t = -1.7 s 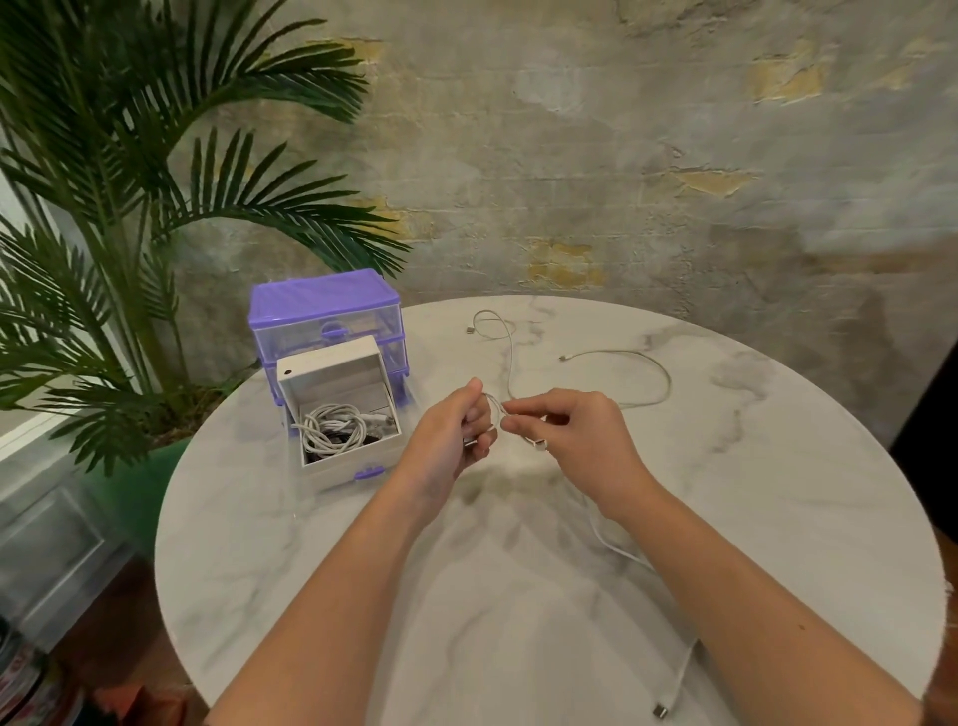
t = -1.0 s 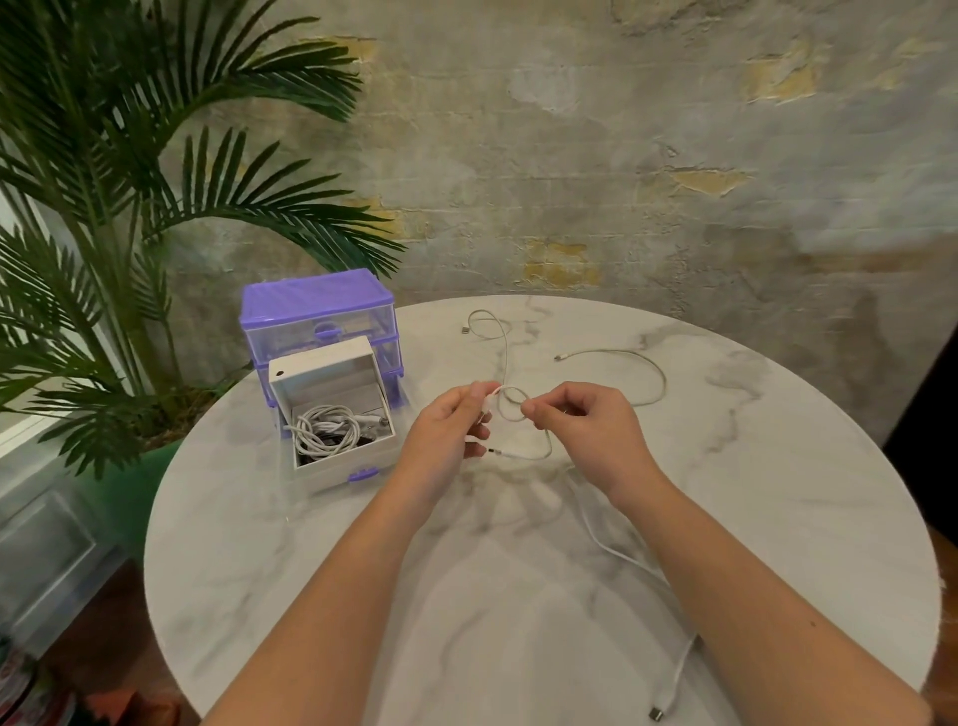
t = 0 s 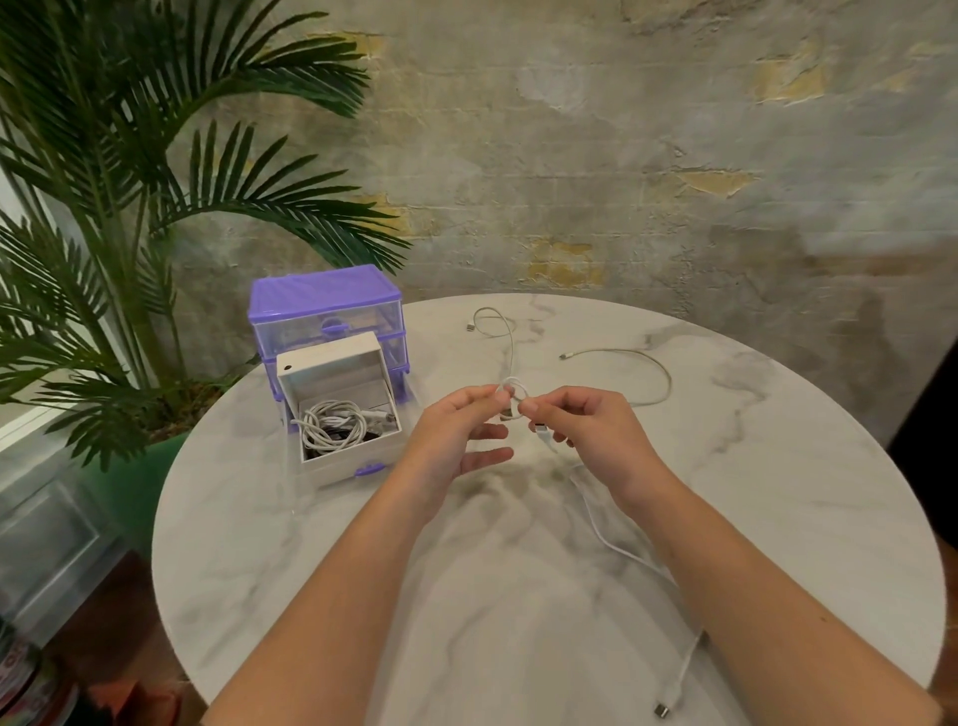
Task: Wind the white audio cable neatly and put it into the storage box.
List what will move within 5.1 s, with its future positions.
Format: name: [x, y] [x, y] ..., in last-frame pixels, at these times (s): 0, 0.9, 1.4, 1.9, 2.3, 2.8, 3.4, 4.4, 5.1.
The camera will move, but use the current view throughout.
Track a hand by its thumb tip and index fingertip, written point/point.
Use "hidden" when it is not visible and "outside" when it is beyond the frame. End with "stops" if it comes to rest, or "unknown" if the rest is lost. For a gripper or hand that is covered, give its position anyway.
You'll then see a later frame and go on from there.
thin white cable: [513, 401] [496, 388] [523, 398] [526, 405] [520, 408] [487, 393] [506, 393] [516, 411] [509, 398]
left hand: [507, 388]/[515, 391] [477, 372]/[488, 371] [505, 394]/[512, 398] [511, 401]/[516, 407] [504, 395]/[511, 399] [472, 371]/[479, 371] [495, 381]/[503, 381] [518, 402]/[517, 405] [491, 388]/[495, 390]
right hand: [525, 402]/[523, 414] [529, 424]/[517, 423] [562, 384]/[549, 377] [547, 386]/[524, 381] [522, 419]/[512, 383] [529, 454]/[512, 428] [513, 404]/[512, 409] [536, 395]/[527, 395] [550, 397]/[525, 399]

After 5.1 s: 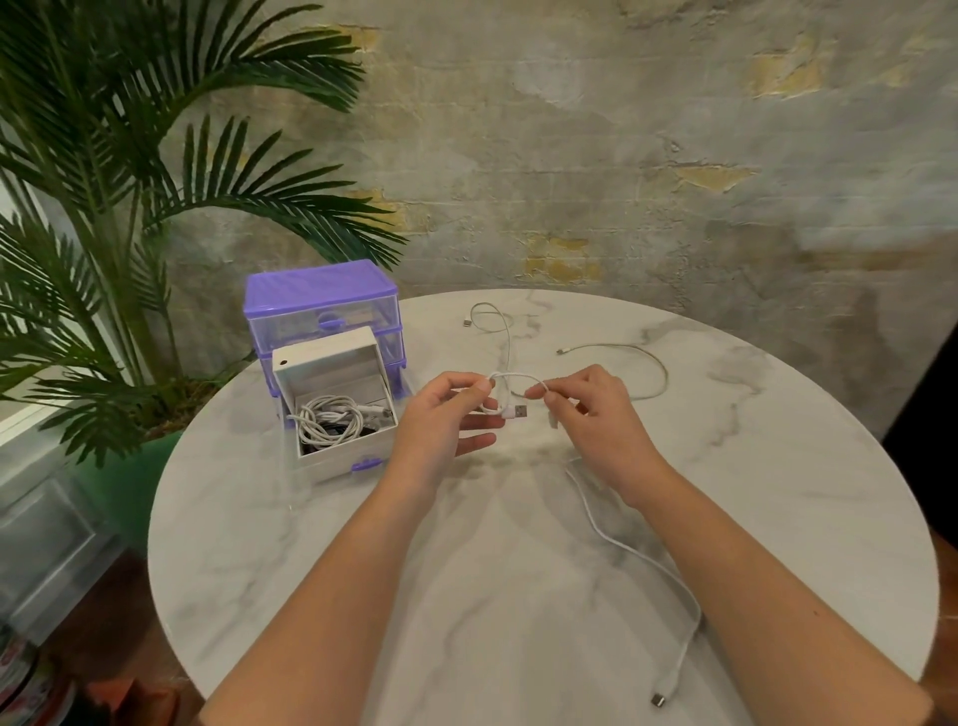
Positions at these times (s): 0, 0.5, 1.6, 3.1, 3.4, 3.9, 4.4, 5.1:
thin white cable: [506, 392] [522, 405] [496, 389] [514, 414] [514, 414] [515, 414] [520, 408] [511, 419]
left hand: [488, 382]/[492, 384] [511, 396]/[514, 403] [478, 369]/[483, 370] [516, 390]/[524, 402] [515, 396]/[519, 403] [511, 399]/[517, 402] [513, 397]/[521, 396] [500, 402]/[508, 404]
right hand: [547, 391]/[522, 393] [548, 386]/[531, 384] [513, 456]/[504, 405] [544, 380]/[535, 376] [536, 416]/[527, 409] [534, 404]/[525, 396] [514, 420]/[521, 398] [513, 419]/[509, 420]

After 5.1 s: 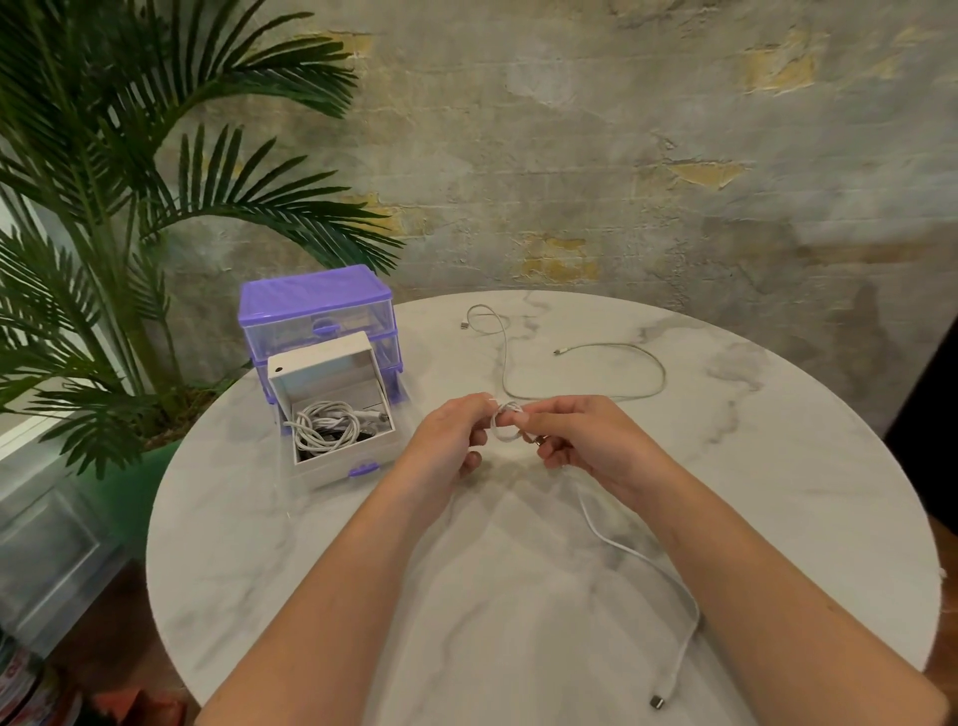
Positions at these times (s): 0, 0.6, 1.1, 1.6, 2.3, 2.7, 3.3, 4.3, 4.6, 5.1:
thin white cable: [507, 421] [499, 410] [511, 412] [506, 408] [501, 404] [493, 396] [394, 395] [323, 415] [321, 419] hidden
left hand: [496, 404]/[504, 406] [497, 389]/[504, 407] [507, 390]/[508, 398] [496, 393]/[498, 378] [489, 392]/[494, 378] [480, 386]/[485, 376] [384, 379]/[383, 379] [321, 434]/[302, 405] [314, 429]/[289, 408] [393, 405]/[394, 398]
right hand: [509, 421]/[505, 422] [506, 429]/[505, 419] [515, 412]/[510, 415] [523, 419]/[501, 409] [514, 417]/[509, 406] [507, 407]/[503, 394] [408, 396]/[411, 386] [348, 391]/[362, 400] [368, 393]/[374, 416] [516, 393]/[508, 404]

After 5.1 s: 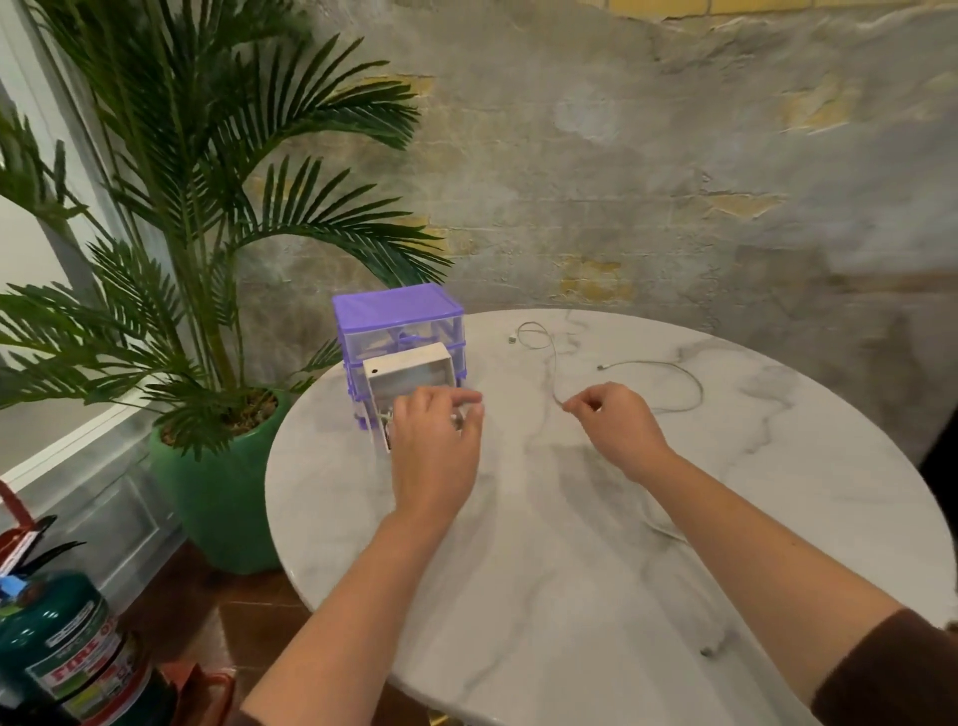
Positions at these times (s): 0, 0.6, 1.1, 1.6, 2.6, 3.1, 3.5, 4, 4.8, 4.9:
thicker white USB cable: [668, 533] [668, 550] [660, 487] [597, 412] [605, 410] [600, 416] [581, 417] [569, 439] [581, 440] [582, 439]
left hand: [475, 406]/[475, 400] [569, 445]/[570, 417] [566, 389]/[579, 425] [543, 392]/[556, 401] [568, 401]/[597, 439] [587, 420]/[586, 446] [564, 406]/[592, 420] [558, 403]/[582, 425] [571, 408]/[592, 434] [571, 408]/[592, 433]
right hand: [575, 400]/[566, 411] [634, 432]/[612, 432] [636, 385]/[625, 379] [632, 429]/[602, 430] [612, 405]/[623, 416] [618, 405]/[614, 412] [612, 415]/[595, 413] [572, 462]/[570, 479] [596, 420]/[582, 417] [590, 422]/[576, 425]

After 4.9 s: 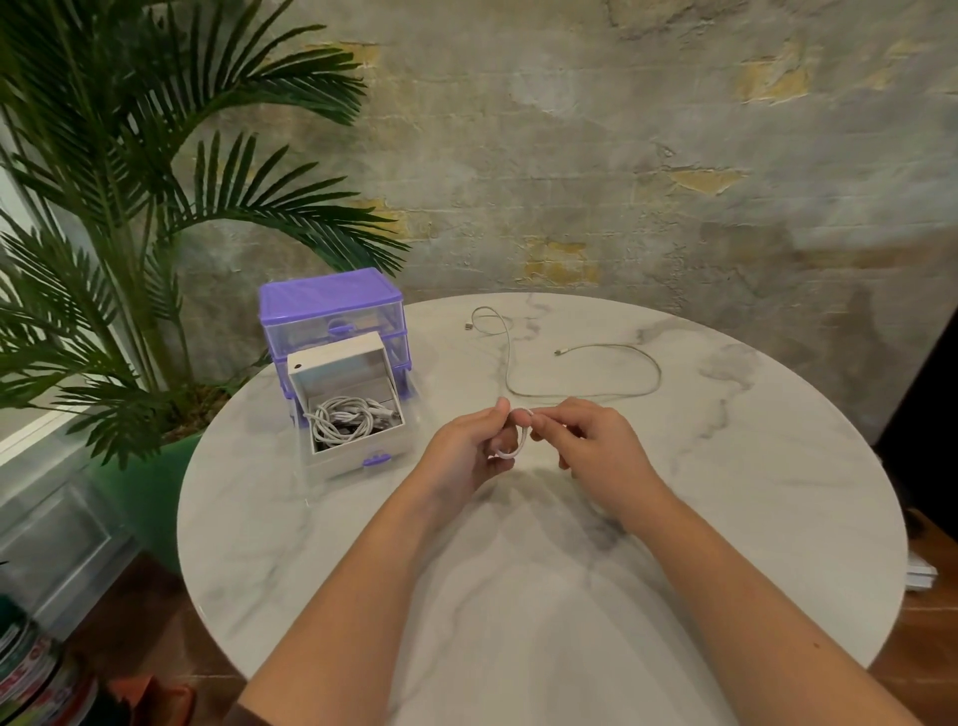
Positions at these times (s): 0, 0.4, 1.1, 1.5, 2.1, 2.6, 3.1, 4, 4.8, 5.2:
thicker white USB cable: [513, 434] [509, 438] [514, 432] [518, 431] [537, 419] [530, 419] [528, 424] [498, 388] [542, 409] [535, 411]
left hand: [509, 399]/[530, 425] [505, 395]/[530, 413] [504, 423]/[503, 436] [510, 412]/[514, 433] [527, 420]/[541, 414] [528, 413]/[526, 425] [525, 412]/[530, 413] [487, 391]/[498, 389] [527, 413]/[538, 410] [524, 408]/[535, 403]
right hand: [529, 413]/[516, 417] [514, 413]/[501, 416] [530, 419]/[521, 440] [527, 426]/[522, 433] [545, 413]/[538, 421] [539, 417]/[532, 426] [537, 415]/[531, 424] [546, 407]/[533, 413] [561, 400]/[555, 399] [531, 411]/[529, 398]

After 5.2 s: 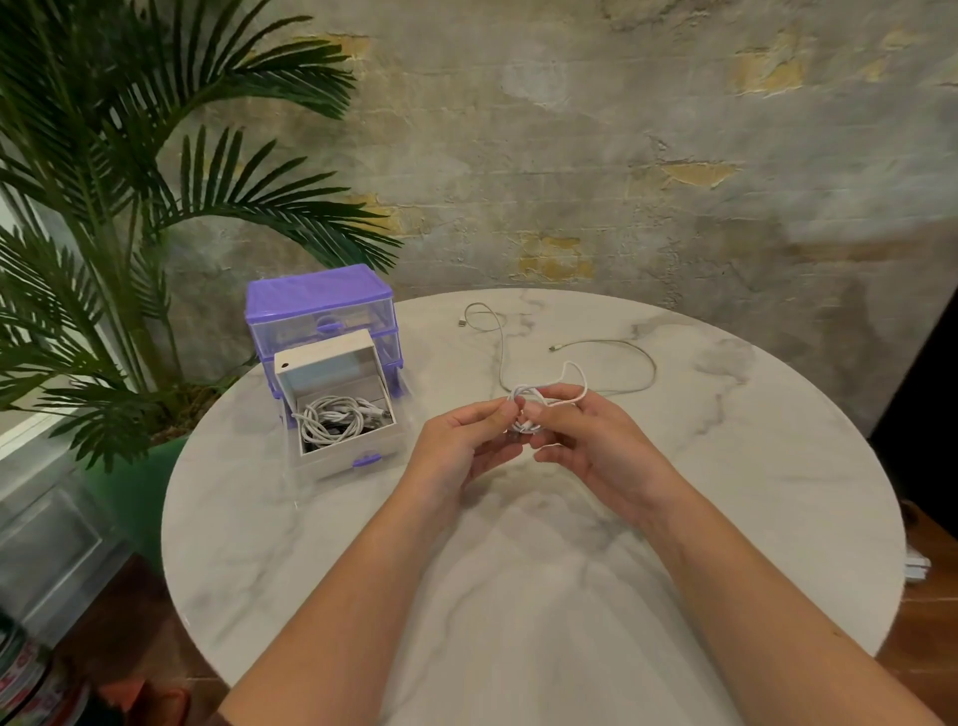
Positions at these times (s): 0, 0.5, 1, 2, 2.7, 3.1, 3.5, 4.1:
thicker white USB cable: [528, 409] [470, 380] [479, 385] [513, 394] [527, 413] [512, 428] [496, 405] [524, 420]
left hand: [517, 406]/[528, 401] [454, 374]/[461, 366] [465, 381]/[473, 373] [502, 396]/[512, 386] [526, 419]/[529, 414] [509, 411]/[511, 403] [484, 387]/[491, 382] [509, 404]/[516, 396]
right hand: [524, 409]/[523, 396] [566, 448]/[549, 422] [535, 447]/[517, 415] [533, 407]/[523, 407] [550, 395]/[547, 400] [531, 411]/[520, 405] [555, 425]/[541, 426] [565, 398]/[552, 386]

